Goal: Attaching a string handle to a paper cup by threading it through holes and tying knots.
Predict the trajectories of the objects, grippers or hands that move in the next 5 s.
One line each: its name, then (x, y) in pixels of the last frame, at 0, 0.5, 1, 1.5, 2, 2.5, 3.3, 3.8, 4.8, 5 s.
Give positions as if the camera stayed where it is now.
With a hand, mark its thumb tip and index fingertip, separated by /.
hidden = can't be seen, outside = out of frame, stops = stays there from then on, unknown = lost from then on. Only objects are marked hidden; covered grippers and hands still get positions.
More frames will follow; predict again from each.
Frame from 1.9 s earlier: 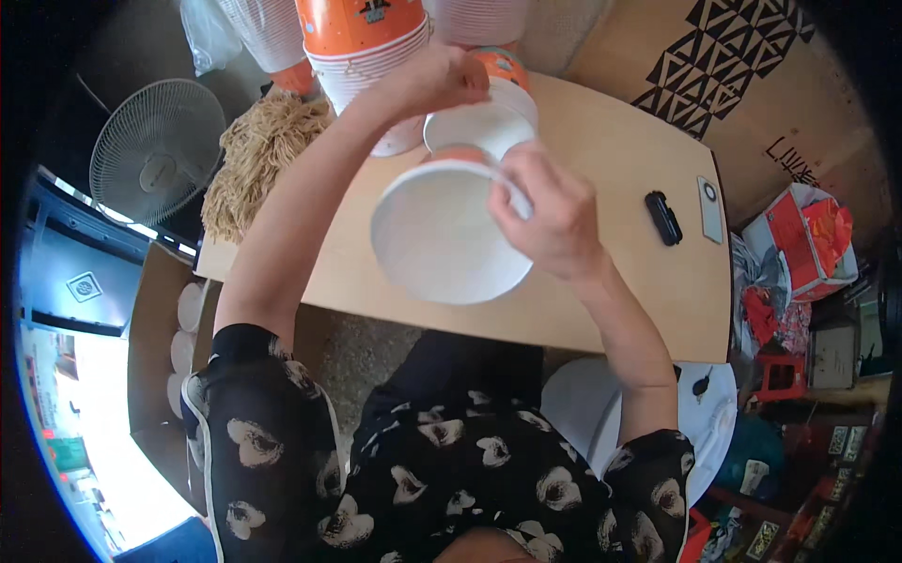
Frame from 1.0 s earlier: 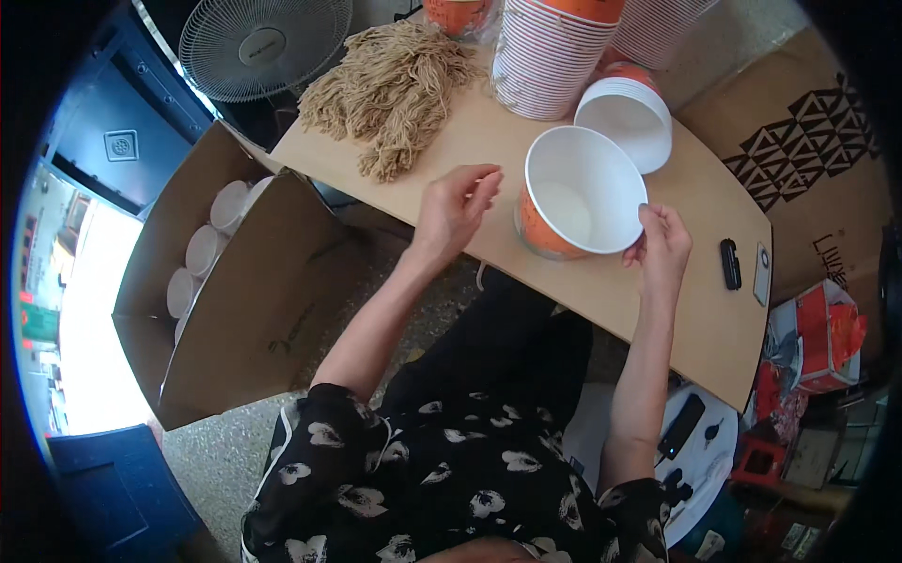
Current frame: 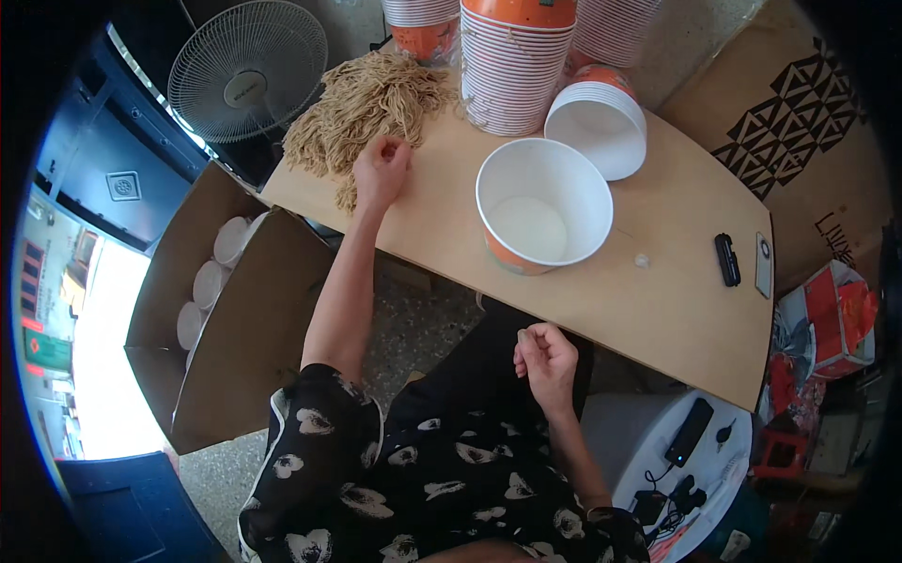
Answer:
tan twine string: hidden hidden hidden hidden (403, 212) (432, 287) (530, 350) (540, 363) (576, 318) (566, 294)
tan twine string: hidden (394, 146) (429, 170) (440, 189) (404, 180) stops
left hand: (404, 145)/(403, 148) (400, 163)/(409, 166) (401, 199)/(411, 203) (439, 188)/(437, 187) (416, 215)/(417, 208) (424, 295)/(425, 287) (512, 334)/(516, 303) (513, 317)/(513, 292) (528, 270)/(541, 249) (530, 271)/(540, 261)
right hand: (524, 333)/(522, 342) (494, 337)/(495, 345) (483, 335)/(487, 343) (487, 339)/(490, 347) (481, 342)/(486, 349) (475, 325)/(476, 306) (546, 376)/(533, 381) (560, 405)/(550, 410) (576, 321)/(581, 318) (570, 302)/(574, 300)

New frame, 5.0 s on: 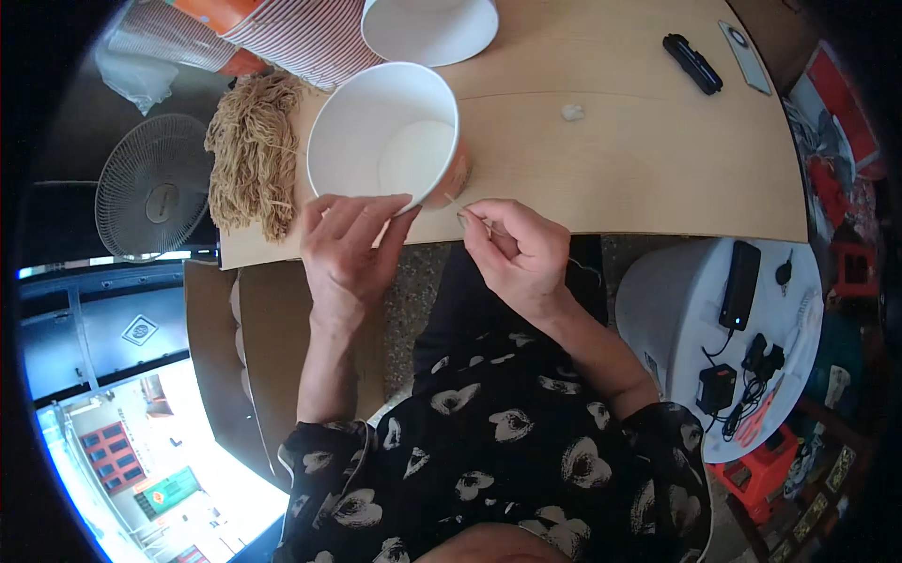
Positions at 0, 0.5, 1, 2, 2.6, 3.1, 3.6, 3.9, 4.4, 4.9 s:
orange and white paper cup: (388, 138) (383, 143) (383, 146) (402, 117) (354, 157) (346, 173) stops
tan twine string: (462, 213) (456, 206) (450, 190) (489, 137) (479, 137) (502, 134) (492, 141) (493, 140) (477, 141) (456, 131)
left hand: (407, 213)/(403, 201) (415, 212)/(411, 202) (421, 210)/(415, 185) (479, 176)/(476, 129) (448, 159)/(460, 122) (478, 139)/(494, 148) (464, 136)/(486, 138) (458, 144)/(479, 137) (445, 143)/(466, 138) (432, 154)/(443, 134)
right hand: (473, 218)/(475, 213) (461, 215)/(468, 209) (456, 202)/(459, 196) (491, 147)/(487, 137) (512, 124)/(506, 121) (525, 123)/(524, 121) (520, 134)/(513, 127) (519, 131)/(511, 129) (504, 133)/(500, 126) (469, 116)/(459, 111)

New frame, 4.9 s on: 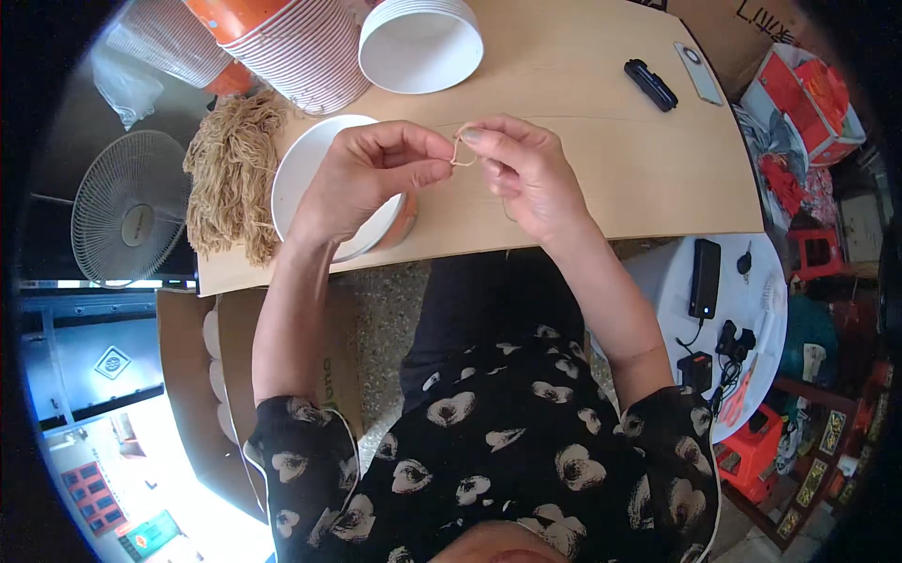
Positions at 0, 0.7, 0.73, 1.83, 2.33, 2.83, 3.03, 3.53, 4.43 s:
tan twine string: (461, 151) (438, 159) (437, 160) (438, 158) (435, 159) (440, 158) (440, 160) (436, 159) (437, 153)
left hand: (440, 171)/(448, 153) (424, 166)/(427, 153) (422, 166)/(425, 153) (415, 161)/(427, 161) (415, 161)/(427, 161) (422, 165)/(430, 162) (421, 164)/(432, 164) (422, 162)/(431, 163) (417, 155)/(429, 155)
right hand: (474, 138)/(463, 133) (445, 152)/(445, 152) (445, 152)/(445, 152) (440, 172)/(452, 149) (456, 175)/(454, 148) (459, 160)/(456, 155) (459, 156)/(458, 145) (446, 171)/(450, 157) (448, 163)/(450, 157)

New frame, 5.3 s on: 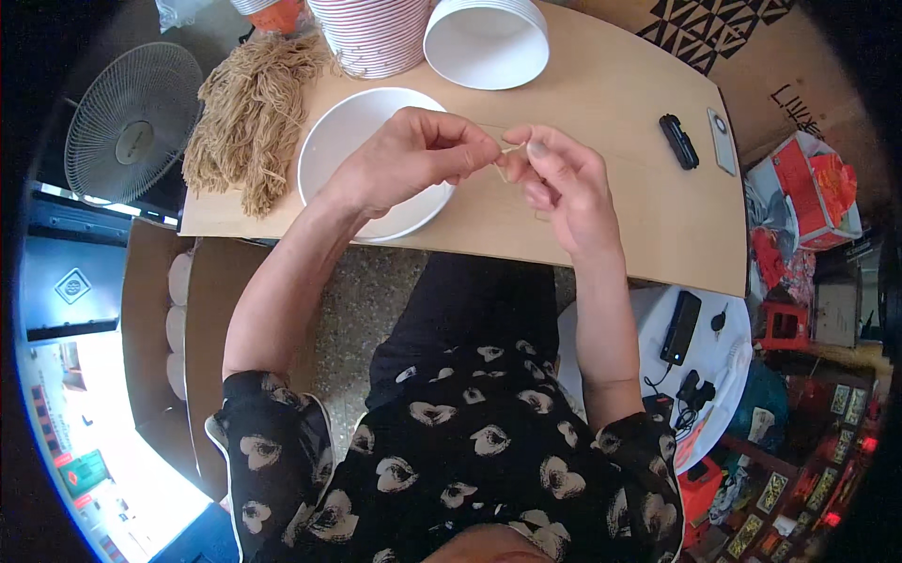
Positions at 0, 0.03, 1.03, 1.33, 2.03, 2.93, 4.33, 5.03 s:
tan twine string: (505, 153) (505, 154) (510, 156) (503, 142) (519, 141) (538, 132) (542, 157) (538, 150)
left hand: (495, 157)/(496, 163) (494, 156)/(496, 163) (494, 137)/(500, 165) (486, 143)/(503, 151) (496, 155)/(497, 146) (522, 154)/(528, 150) (521, 153)/(524, 155) (517, 168)/(521, 167)
right hand: (533, 150)/(520, 146) (532, 150)/(518, 146) (530, 169)/(535, 161) (531, 148)/(537, 141) (530, 145)/(528, 142) (551, 143)/(553, 140) (572, 152)/(562, 151) (561, 137)/(546, 140)

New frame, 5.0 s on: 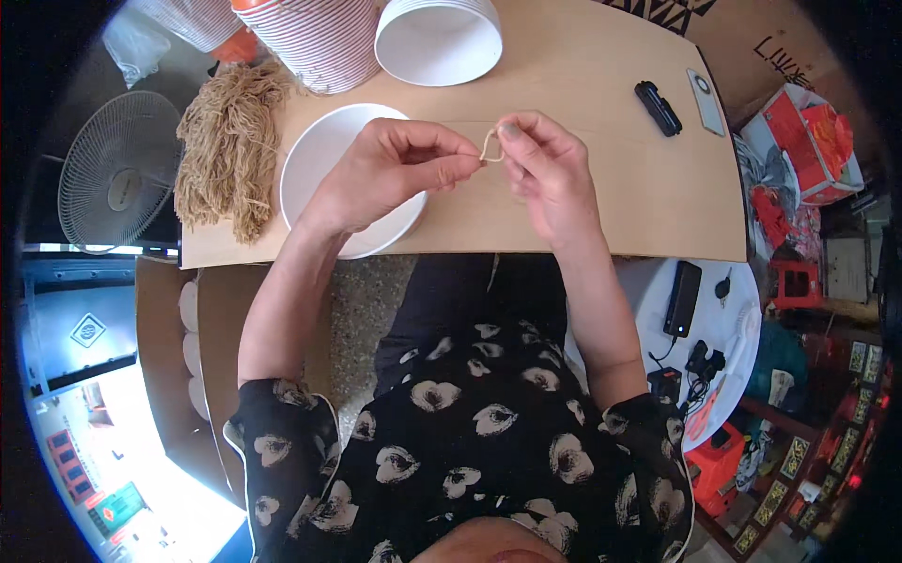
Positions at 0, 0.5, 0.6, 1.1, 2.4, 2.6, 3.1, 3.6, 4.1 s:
tan twine string: (489, 146) (458, 148) (456, 146) (475, 143) (495, 156) (495, 152) (475, 140) (470, 138) (474, 150)
left hand: (469, 169)/(476, 166) (440, 168)/(447, 146) (438, 168)/(446, 151) (450, 155)/(465, 155) (477, 152)/(487, 155) (475, 160)/(483, 160) (464, 150)/(467, 141) (447, 153)/(457, 146) (451, 149)/(450, 116)
right hand: (509, 130)/(497, 134) (476, 133)/(468, 133) (476, 130)/(469, 129) (496, 139)/(490, 133) (523, 150)/(516, 138) (515, 143)/(507, 133) (484, 125)/(476, 128) (487, 109)/(482, 106) (469, 125)/(462, 128)

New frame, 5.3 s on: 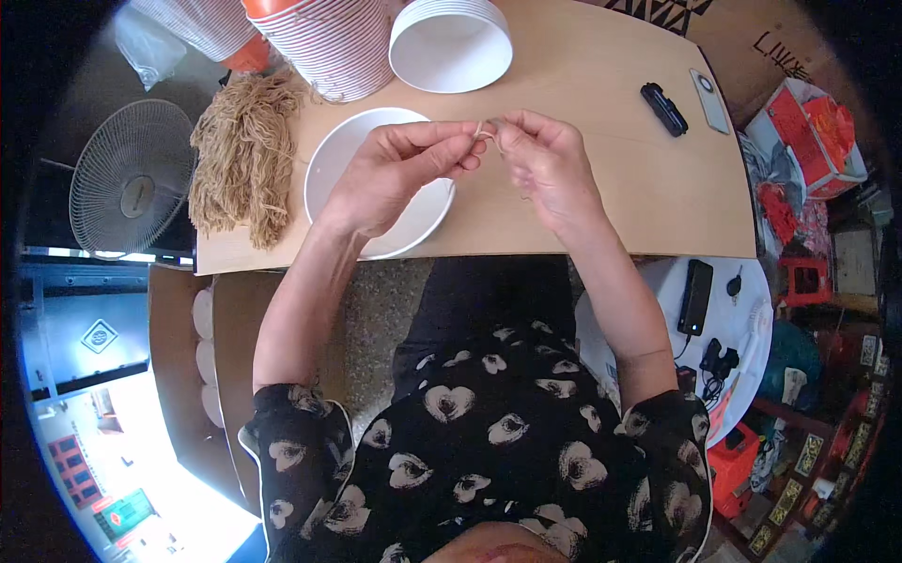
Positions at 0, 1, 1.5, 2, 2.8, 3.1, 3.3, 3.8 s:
left hand: (462, 148)/(479, 130) (467, 145)/(471, 129) (471, 153)/(480, 150) (472, 145)/(480, 147) (468, 127)/(478, 133) stops
right hand: (497, 127)/(485, 130) (486, 131)/(488, 138) (512, 109)/(501, 101) (491, 158)/(495, 139) (496, 149)/(500, 136) (494, 150)/(501, 137) (492, 148)/(499, 141) (484, 146)/(491, 141)

